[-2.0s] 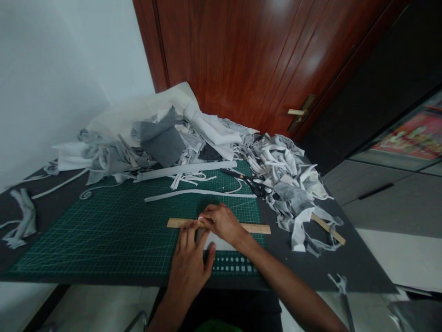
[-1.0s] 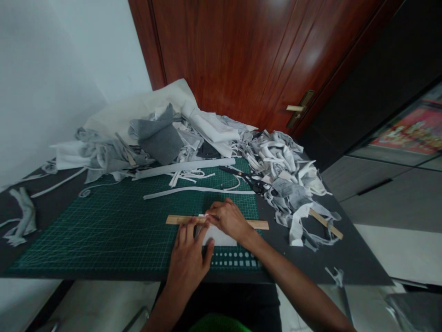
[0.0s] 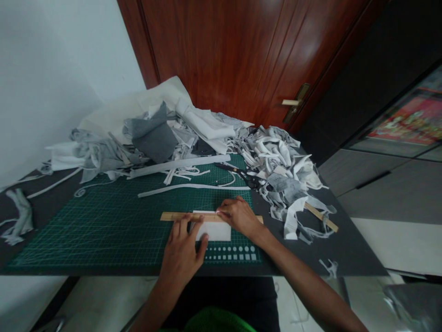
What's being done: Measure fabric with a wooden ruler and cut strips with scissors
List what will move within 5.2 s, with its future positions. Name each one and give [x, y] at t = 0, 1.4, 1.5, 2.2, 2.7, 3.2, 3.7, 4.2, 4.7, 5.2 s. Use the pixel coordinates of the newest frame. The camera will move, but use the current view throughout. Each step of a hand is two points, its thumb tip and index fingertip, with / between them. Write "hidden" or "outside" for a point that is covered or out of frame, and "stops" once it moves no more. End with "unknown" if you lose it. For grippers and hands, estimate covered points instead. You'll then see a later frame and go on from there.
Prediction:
wooden ruler: [212, 219] [211, 219] [211, 219] [213, 220] [213, 217] [208, 204] [215, 195] stops
pink tailor's chalk: [218, 212] [238, 215] [238, 215] [242, 200] stops
white fabric rectangle: [211, 228] [213, 227] [212, 227] [210, 228] [210, 228] [210, 228] [214, 227] [208, 215] [201, 219] [208, 216]
black scissors: [241, 172] [241, 172] [241, 172] [241, 172] [240, 171] [252, 170] [297, 168] [300, 177] [271, 212] [266, 215]
left hand: [205, 234]/[203, 219] [203, 236]/[203, 218] [202, 237]/[203, 219] [191, 228]/[187, 210] [183, 216]/[185, 214] [180, 208]/[181, 205] [208, 213]/[210, 205] [213, 235]/[230, 220] [206, 224]/[187, 214] [209, 220]/[196, 201]
right hand: [218, 214]/[217, 216] [238, 215]/[234, 216] [238, 215]/[234, 216] [247, 195]/[241, 188] [251, 182]/[248, 174] [259, 183]/[256, 174] [283, 193]/[270, 185] [278, 202]/[276, 195] [261, 233]/[256, 228] [255, 234]/[251, 228]

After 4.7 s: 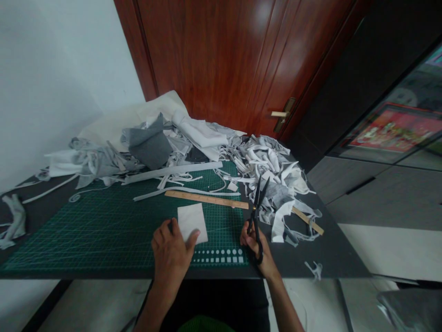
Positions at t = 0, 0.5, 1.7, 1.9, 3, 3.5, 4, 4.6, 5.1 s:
wooden ruler: [207, 199] [207, 199] [208, 200] [205, 197] [188, 218] [172, 196] [196, 226] [201, 233] [200, 234]
white fabric rectangle: [192, 223] [199, 221] [202, 222] stops
black scissors: [255, 215] [251, 217] [267, 233] [268, 235] [261, 232] [263, 231] stops
long narrow gray fabric strip: [187, 189] [187, 189] [187, 189] [179, 190] [170, 209] [152, 202] stops
left hand: [197, 229]/[179, 219] [200, 225]/[188, 207] [197, 200]/[200, 196] [195, 202]/[195, 200] [191, 216]/[193, 220] [173, 196]/[172, 202] [197, 225]/[193, 240] [202, 231]/[198, 245] [191, 228]/[205, 221]
right hand: [247, 235]/[244, 232] [240, 237]/[239, 232] [272, 251]/[261, 257] [272, 252]/[262, 258] [264, 250]/[256, 256] [265, 249]/[257, 257] stops

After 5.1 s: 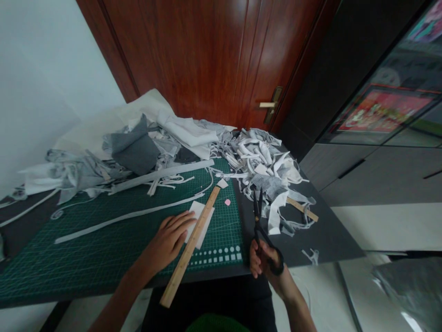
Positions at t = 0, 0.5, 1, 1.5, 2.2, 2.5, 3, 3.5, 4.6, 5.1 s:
wooden ruler: [194, 237] [210, 238] [215, 233] [217, 232] [214, 236] [215, 236] [216, 237] [215, 238] [218, 243] [217, 243]
white fabric rectangle: [198, 223] [197, 222] [200, 230] [207, 229] stops
black scissors: [259, 228] [254, 231] [219, 241] [210, 245] [214, 255] [214, 256] [215, 258] [214, 259] hidden hidden
left hand: [185, 232]/[199, 223] [202, 240]/[202, 221] [203, 238]/[208, 220] [204, 242]/[216, 226] [211, 239]/[213, 219] [210, 238]/[214, 217] [211, 238]/[214, 217] stops
right hand: [262, 242]/[255, 251] [251, 250]/[248, 258] [225, 274]/[226, 257] [227, 274]/[222, 248] [235, 271]/[226, 264] [233, 272]/[226, 260] stops

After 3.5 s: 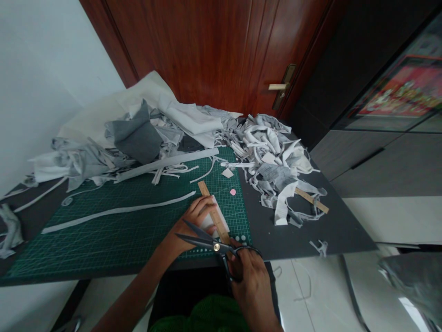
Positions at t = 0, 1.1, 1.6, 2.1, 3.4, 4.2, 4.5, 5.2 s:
black scissors: [219, 247] hidden hidden hidden [246, 267] stops
left hand: [216, 226]/[219, 207] [214, 226]/[222, 209] [213, 226]/[221, 209] [213, 227]/[221, 209] [231, 220]/[227, 228] stops

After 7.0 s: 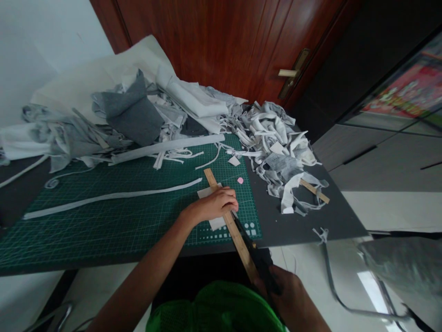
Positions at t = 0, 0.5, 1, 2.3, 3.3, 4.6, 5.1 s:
black scissors: [251, 247] [251, 247] [252, 245] [250, 240] [248, 236] [243, 230] [244, 230]
left hand: [238, 206]/[235, 213] [241, 214]/[236, 216] stops
right hand: [259, 279]/[261, 286] [259, 280]/[262, 290] [258, 276]/[263, 285] [256, 270]/[261, 273] [251, 268]/[256, 271] [243, 262]/[252, 259] [244, 258]/[251, 259]

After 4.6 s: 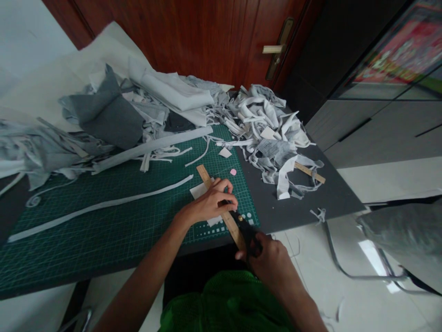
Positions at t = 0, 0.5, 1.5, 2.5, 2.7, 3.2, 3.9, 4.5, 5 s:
left hand: [239, 207]/[236, 211] [238, 207]/[236, 210] [212, 202]/[217, 184] [214, 203]/[215, 181] unknown
right hand: [243, 252]/[251, 249] [244, 249]/[251, 249] [251, 258]/[262, 255] [251, 250]/[267, 257] [250, 251]/[262, 259] [243, 248]/[259, 255] [254, 245]/[262, 246] [246, 246]/[259, 250] [242, 248]/[256, 253]

